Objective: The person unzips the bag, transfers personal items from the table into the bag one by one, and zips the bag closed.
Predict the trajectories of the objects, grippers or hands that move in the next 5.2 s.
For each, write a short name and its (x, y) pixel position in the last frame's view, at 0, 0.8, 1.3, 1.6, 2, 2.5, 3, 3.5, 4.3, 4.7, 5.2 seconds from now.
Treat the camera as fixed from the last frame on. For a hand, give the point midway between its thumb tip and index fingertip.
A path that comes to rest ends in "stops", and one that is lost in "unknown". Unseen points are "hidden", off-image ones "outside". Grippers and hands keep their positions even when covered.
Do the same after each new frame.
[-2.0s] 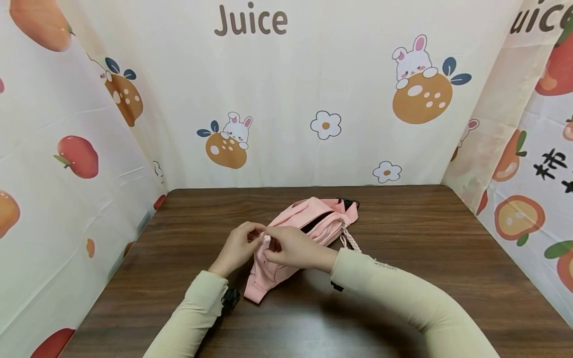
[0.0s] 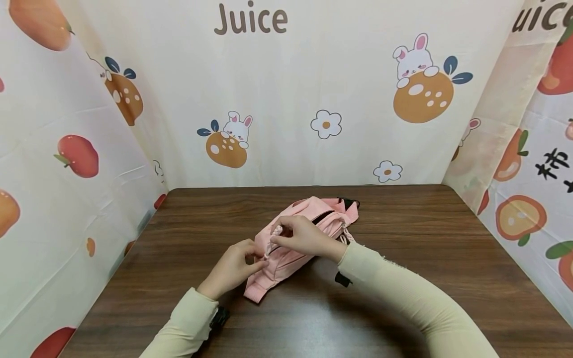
right hand: (273, 240) (282, 236) (287, 236) (289, 234) (299, 225) (297, 227) (301, 224) (315, 214) (327, 207) (335, 204) (344, 200)

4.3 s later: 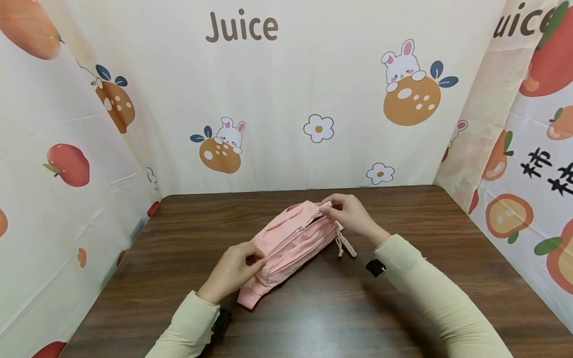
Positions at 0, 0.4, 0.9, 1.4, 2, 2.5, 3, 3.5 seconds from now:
right hand: (321, 210) (329, 206) (338, 202) (349, 200) (355, 203) (355, 209) (355, 221) (354, 225)

